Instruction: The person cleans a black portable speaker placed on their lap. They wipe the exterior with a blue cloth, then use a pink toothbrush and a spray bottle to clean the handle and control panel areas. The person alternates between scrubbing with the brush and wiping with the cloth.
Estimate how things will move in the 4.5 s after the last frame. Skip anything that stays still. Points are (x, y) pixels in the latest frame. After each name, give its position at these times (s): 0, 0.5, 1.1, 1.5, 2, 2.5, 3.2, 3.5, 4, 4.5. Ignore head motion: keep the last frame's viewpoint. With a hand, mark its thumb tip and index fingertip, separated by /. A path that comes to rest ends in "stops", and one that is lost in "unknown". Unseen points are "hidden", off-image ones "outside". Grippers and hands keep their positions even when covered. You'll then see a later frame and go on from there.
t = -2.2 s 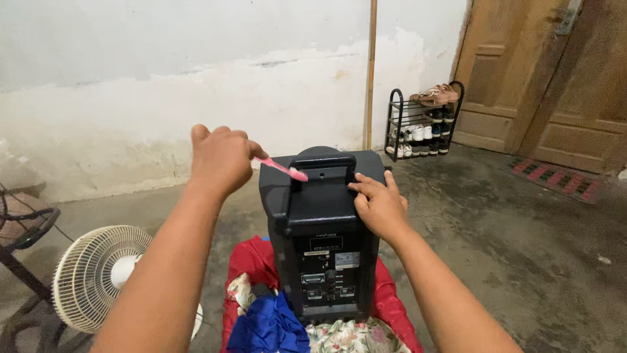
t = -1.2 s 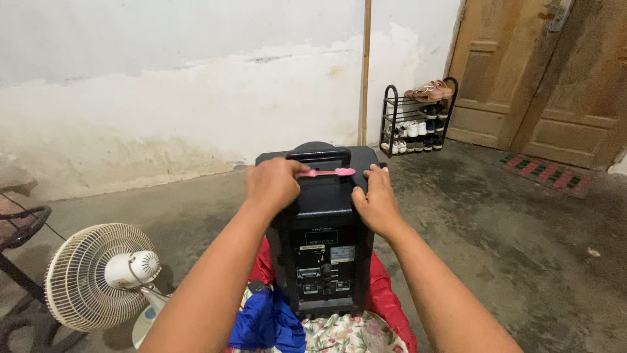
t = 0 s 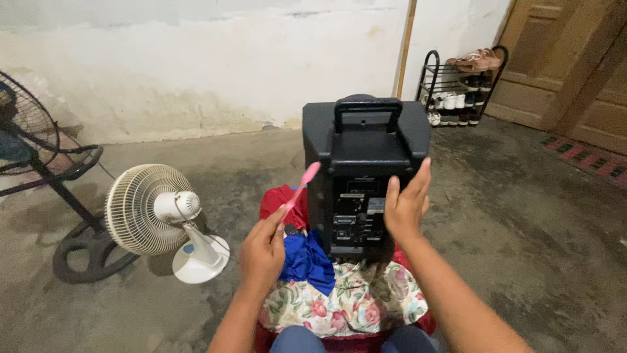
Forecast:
pink toothbrush: (299, 191) (262, 251) (269, 263) hidden hidden hidden hidden hidden hidden hidden
blue cloth: (307, 261) (276, 257) (281, 247) (337, 150) (343, 143) (350, 138) (343, 144) (361, 153) (343, 147) (338, 141)
left hand: (279, 227)/(283, 208) (262, 286)/(258, 265) (271, 295)/(266, 272) (283, 233)/(278, 219) (317, 129)/(313, 116) (317, 127)/(312, 114) (312, 132)/(309, 118) (314, 130)/(310, 113) (312, 135)/(310, 121) (312, 134)/(311, 120)
right hand: (393, 179)/(428, 161) (294, 265)/(290, 240) (306, 237)/(302, 230) (391, 144)/(386, 135) (334, 145)/(354, 129) (350, 164)/(349, 142) (334, 153)/(340, 141) (356, 173)/(366, 149) (337, 144)/(346, 132) (332, 154)/(335, 141)

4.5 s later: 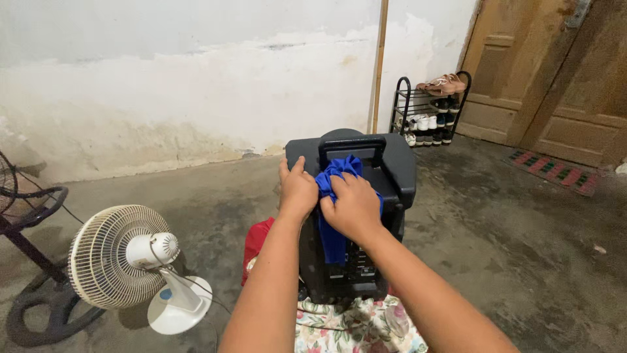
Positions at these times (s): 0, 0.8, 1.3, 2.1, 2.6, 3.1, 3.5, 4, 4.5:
blue cloth: (339, 191) (344, 201) (332, 206) (380, 166) (347, 177) (343, 171) (365, 177) (359, 183) (339, 187)
right hand: (328, 197)/(331, 182) (324, 221)/(324, 183) (339, 211)/(332, 197) (377, 154)/(377, 138) (330, 155)/(325, 138) (349, 155)/(336, 135) (381, 161)/(383, 136) (346, 200)/(361, 183) (322, 183)/(333, 172)

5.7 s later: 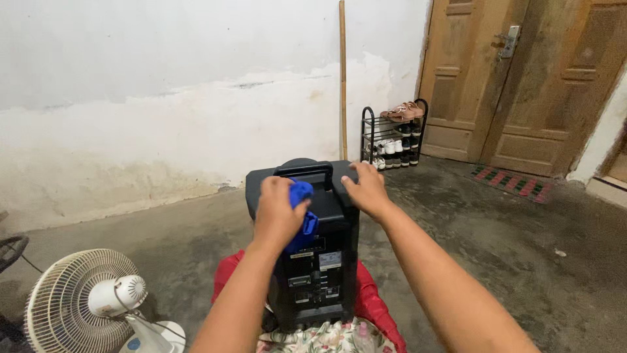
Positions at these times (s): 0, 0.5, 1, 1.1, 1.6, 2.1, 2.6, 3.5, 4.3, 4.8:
blue cloth: (302, 208) (279, 223) (290, 223) (288, 223) (294, 227) (304, 223) (315, 225) (287, 231) (304, 239) (296, 235)
left hand: (306, 200)/(291, 183) (317, 194)/(316, 190) (331, 194)/(333, 191) (331, 196)/(334, 192) (330, 198)/(330, 192) (322, 236)/(324, 218) (331, 236)/(333, 220) (327, 195)/(326, 196) (336, 221)/(335, 214) (331, 216)/(334, 206)
right hand: (345, 180)/(351, 166) (351, 187)/(345, 180) (351, 182)/(347, 172) (352, 183)/(348, 174) (350, 182)/(346, 172) (350, 184)/(344, 176) (349, 183)/(343, 175) (353, 186)/(345, 176) (350, 184)/(344, 176) (350, 188)/(343, 180)

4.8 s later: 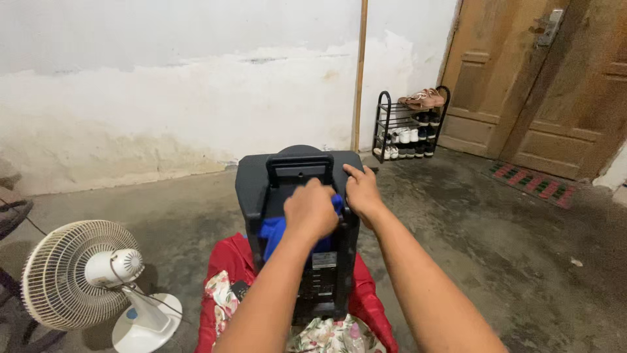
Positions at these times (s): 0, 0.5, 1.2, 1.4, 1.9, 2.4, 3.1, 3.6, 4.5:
blue cloth: (289, 227) (284, 222) (302, 230) (276, 223) (284, 216) (272, 215) (256, 202) (258, 204) (250, 194)
black speaker carry handle: (300, 161) (300, 161) (300, 161) (300, 161) (300, 161) (300, 161) (301, 167) (306, 173) (322, 173)
left hand: (328, 209)/(332, 199) (330, 188)/(330, 182) (324, 237)/(330, 217) (290, 239)/(292, 217) (326, 192)/(327, 184) (315, 184)/(313, 180) (252, 170)/(256, 154) (273, 178)/(285, 166) (314, 176)/(321, 169)
right hand: (353, 179)/(346, 170) (354, 179)/(347, 168) (355, 178)/(347, 169) (356, 179)/(347, 171) (358, 179)/(350, 168) (354, 179)/(346, 169) (332, 174)/(331, 161) (330, 184)/(329, 169) (334, 185)/(331, 169)

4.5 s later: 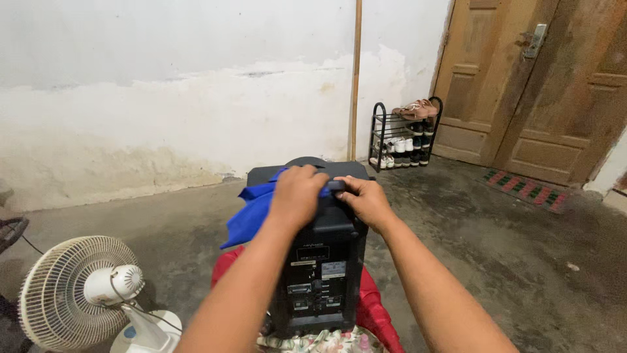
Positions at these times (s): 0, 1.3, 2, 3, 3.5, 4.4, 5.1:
blue cloth: (257, 208) (281, 209) (279, 209) (261, 217) (257, 221) (270, 203) (270, 202)
black speaker carry handle: (328, 185) hidden (317, 186) (311, 189) (309, 199) (318, 208) (318, 208)
left hand: (319, 188)/(326, 181) (354, 190)/(349, 178) (288, 198)/(284, 180) (286, 181)/(269, 180) (286, 193)/(274, 189) (337, 187)/(335, 177) (308, 185)/(301, 178)
right hand: (338, 196)/(334, 181) (346, 194)/(344, 190) (341, 195)/(337, 183) (338, 186)/(335, 188) (336, 198)/(333, 194) (350, 197)/(359, 176) (350, 196)/(353, 177)

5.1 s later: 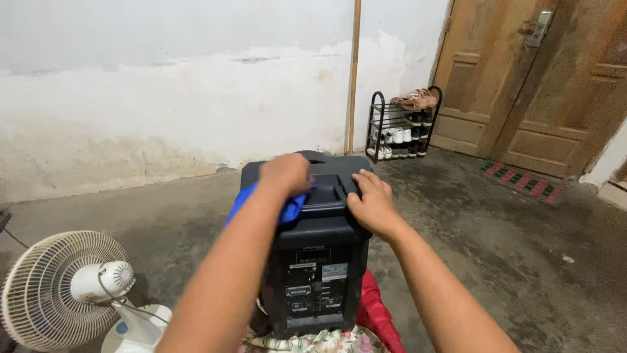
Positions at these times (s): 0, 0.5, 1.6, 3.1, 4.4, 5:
blue cloth: (269, 202) (266, 247) (269, 343) outside stops
small clear spray bottle with pink nozzle: (365, 345) hidden hidden outside (328, 338) (337, 342)
left hand: (309, 184)/(302, 176) (261, 212)/(253, 207) (262, 306)/(250, 299) outside/(300, 345) outside/(311, 320) outside/(321, 325)
right hand: (353, 196)/(356, 176) (356, 195)/(360, 178) (339, 303)/(360, 271) outside/(361, 348) (331, 344)/(327, 303) outside/(347, 299)

